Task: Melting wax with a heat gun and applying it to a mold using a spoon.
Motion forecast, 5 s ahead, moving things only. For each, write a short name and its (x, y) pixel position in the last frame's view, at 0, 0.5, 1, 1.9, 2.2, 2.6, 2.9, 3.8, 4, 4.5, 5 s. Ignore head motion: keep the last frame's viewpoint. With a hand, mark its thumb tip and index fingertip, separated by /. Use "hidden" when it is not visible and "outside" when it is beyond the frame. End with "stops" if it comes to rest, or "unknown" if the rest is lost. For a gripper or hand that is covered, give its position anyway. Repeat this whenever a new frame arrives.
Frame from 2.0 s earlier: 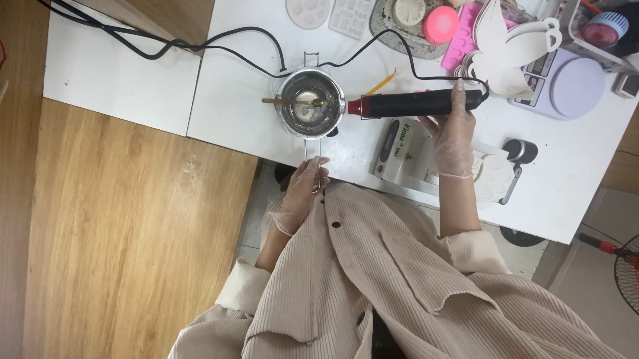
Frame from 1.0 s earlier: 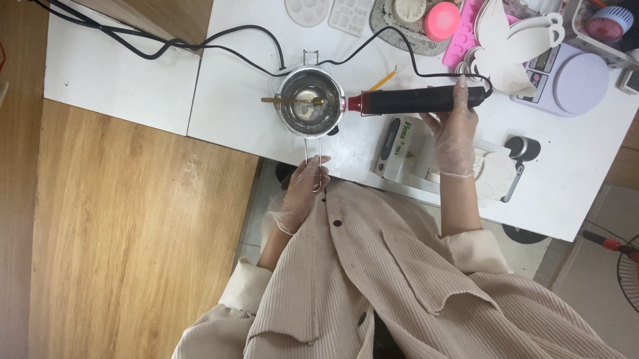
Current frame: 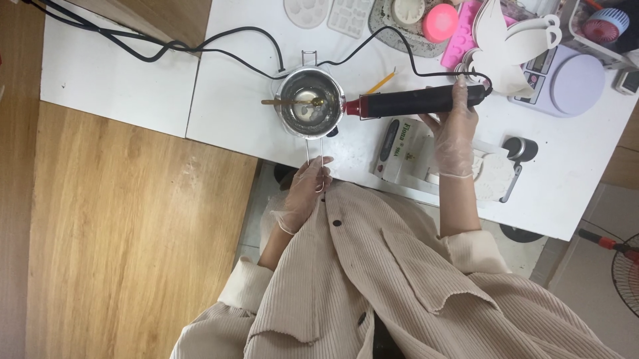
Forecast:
black heat gun with red nozzle: (415, 102) (414, 106) (409, 115) (408, 125) (404, 124) (399, 122) (397, 124) (393, 144) (389, 144) stops
steel melting pot with wire handle: (310, 103) (311, 97) (314, 102) (315, 103) (314, 101) (313, 100) (312, 98) (320, 101) stops
small gold spoon: (293, 102) (295, 99) (297, 106) (299, 109) (299, 108) (297, 106) (296, 103) (305, 108) stops
left hand: (318, 159)/(333, 161) (340, 152)/(343, 154) (346, 152)/(349, 156) (350, 148)/(355, 154) (351, 146)/(356, 151) (349, 147)/(353, 150) (353, 151)/(361, 155) (370, 158)/(383, 163) stops
right hand: (461, 80)/(442, 90) (462, 87)/(439, 98) (455, 103)/(432, 112) (450, 114)/(433, 125) (447, 115)/(433, 124) (438, 107)/(428, 114) (436, 112)/(425, 120) (430, 141)/(425, 146) (426, 142)/(423, 146) (427, 140)/(424, 140) (423, 141)/(421, 141)

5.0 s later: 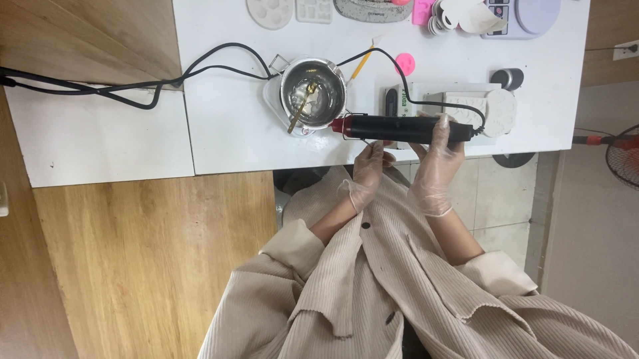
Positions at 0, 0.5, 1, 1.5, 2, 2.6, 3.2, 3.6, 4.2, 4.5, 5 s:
black heat gun with red nozzle: (402, 129) (395, 127) (379, 127) (379, 129) (377, 128) (372, 124) (339, 46) (328, 27) (339, 22) (333, 28) (330, 33)
small gold spoon: (301, 107) (300, 105) (298, 105) (300, 102) (303, 101) (299, 99) (279, 100) (285, 89) stops
left hand: (380, 141)/(392, 143) (378, 141)/(389, 141) (376, 143)/(387, 144) (377, 142)/(390, 144) (376, 144)/(390, 146) (372, 143)/(385, 145) (325, 145)/(338, 145) (319, 138)/(327, 151) (322, 144)/(326, 159) stops
right hand: (442, 119)/(435, 117) (435, 117)/(426, 115) (420, 116)/(413, 111) (408, 124)/(411, 114) (404, 124)/(408, 113) (400, 121)/(405, 108) (337, 18)/(355, 4) (312, 4)/outside outside (314, 11)/outside (315, 14)/(317, 4)

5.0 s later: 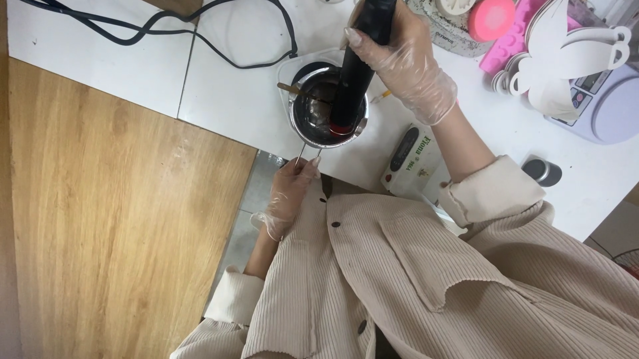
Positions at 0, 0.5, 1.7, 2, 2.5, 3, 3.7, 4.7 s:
black heat gun with red nozzle: (359, 62) (362, 63) (389, 109) (392, 108) (384, 118) (384, 118) (407, 116) (387, 115)
small gold spoon: (301, 93) (300, 93) (300, 98) (301, 96) (304, 95) (304, 95) (306, 100) (320, 124)
left hand: (318, 161)/(316, 177) (318, 161)/(316, 176) (320, 162)/(319, 179) (321, 160)/(319, 175) (324, 157)/(323, 175) (314, 160)/(312, 165) (281, 87)/(272, 93) (322, 167)/(315, 162)
right hand: (349, 37)/(358, 27) (356, 34)/(365, 23) (454, 89)/(423, 92) (449, 93)/(429, 94) (422, 111)/(417, 96) (426, 110)/(419, 99) (462, 109)/(447, 102) (432, 104)/(420, 97)

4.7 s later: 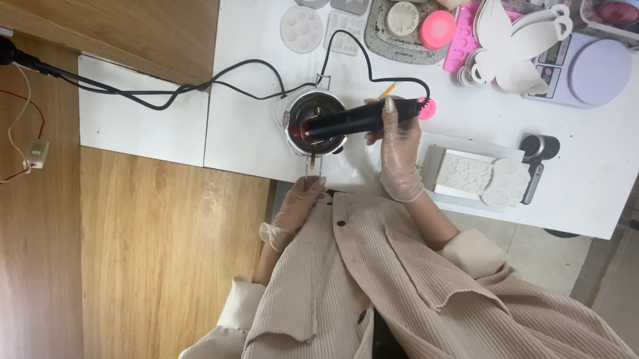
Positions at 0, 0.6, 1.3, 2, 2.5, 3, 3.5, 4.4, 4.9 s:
black heat gun with red nozzle: (359, 120) (361, 121) (355, 119) (359, 108) (358, 108) (361, 108) (361, 115) (376, 109) (359, 19)
small gold spoon: (315, 143) (315, 143) (315, 143) (310, 140) (308, 146) (311, 142) (314, 144) (319, 137) (312, 126)
left hand: (323, 180)/(320, 179) (323, 179)/(327, 188) (321, 175)/(325, 185) (315, 176)/(315, 182) (304, 180)/(300, 180) (308, 179)/(304, 178) (317, 182)/(315, 184) (324, 175)/(322, 181) (314, 161)/(312, 176)
right hand: (390, 100)/(384, 99) (385, 103)/(383, 100) (381, 103)/(376, 99) (386, 87)/(381, 88) (382, 86)/(379, 87) (387, 88)/(382, 89) (388, 93)/(382, 95) (418, 81)/(403, 91) outside

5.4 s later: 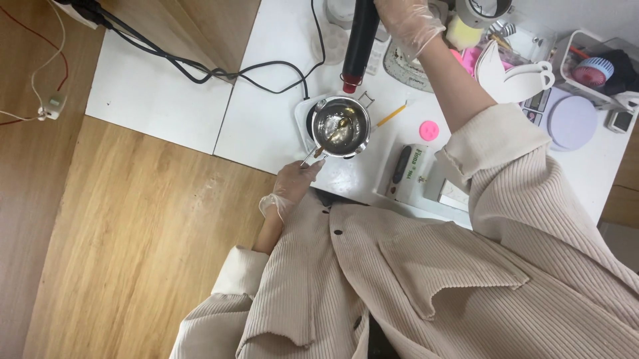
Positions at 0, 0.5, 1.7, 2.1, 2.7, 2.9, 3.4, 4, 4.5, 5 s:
black heat gun with red nozzle: (363, 34) (372, 34) hidden (377, 31) (376, 27) (371, 27) (363, 25) (384, 32) (395, 50) (391, 53)
steel melting pot with wire handle: (340, 127) (342, 122) (343, 122) (348, 121) (351, 119) (353, 119) (355, 119) (346, 122) stops
small gold spoon: (332, 137) (335, 125) (334, 119) (339, 120) (338, 118) (338, 119) (339, 118) (333, 123) (333, 128) (333, 129)
left hand: (323, 161)/(313, 178) (324, 159)/(314, 175) (326, 156)/(316, 173) (329, 155)/(318, 172) (331, 154)/(321, 169) (333, 153)/(322, 169) (333, 152)/(323, 169) (329, 159)/(321, 176) stops

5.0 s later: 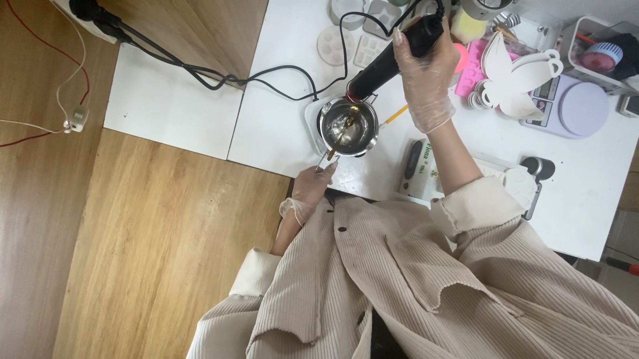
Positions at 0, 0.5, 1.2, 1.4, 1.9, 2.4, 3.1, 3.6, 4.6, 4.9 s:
black heat gun with red nozzle: (394, 58) (394, 64) (407, 102) (404, 113) (390, 131) (383, 133) (390, 133) stops
steel melting pot with wire handle: (349, 127) (349, 126) (346, 137) (342, 141) (338, 145) (335, 143) (352, 126) (352, 126) (337, 138) (339, 135)
small gold spoon: (341, 135) (340, 134) (339, 146) (338, 148) (336, 153) (340, 149) (340, 149) (340, 149) (340, 149) (344, 145)
left hand: (336, 164)/(330, 183) (337, 164)/(330, 184) (340, 179)/(336, 195) (339, 185)/(338, 199) (341, 189)/(341, 203) (339, 188)/(341, 196) (295, 160)/(311, 186) (323, 161)/(329, 179) (337, 185)/(339, 186) (348, 180)/(355, 187)
right hand: (393, 33)/(410, 30) (393, 42)/(412, 36) (435, 74)/(438, 80) (442, 92)/(437, 102) (425, 116)/(418, 127) (416, 120)/(408, 129) (425, 121)/(414, 130) (425, 124)/(414, 134) (424, 130)/(411, 139) (424, 132)/(412, 140)

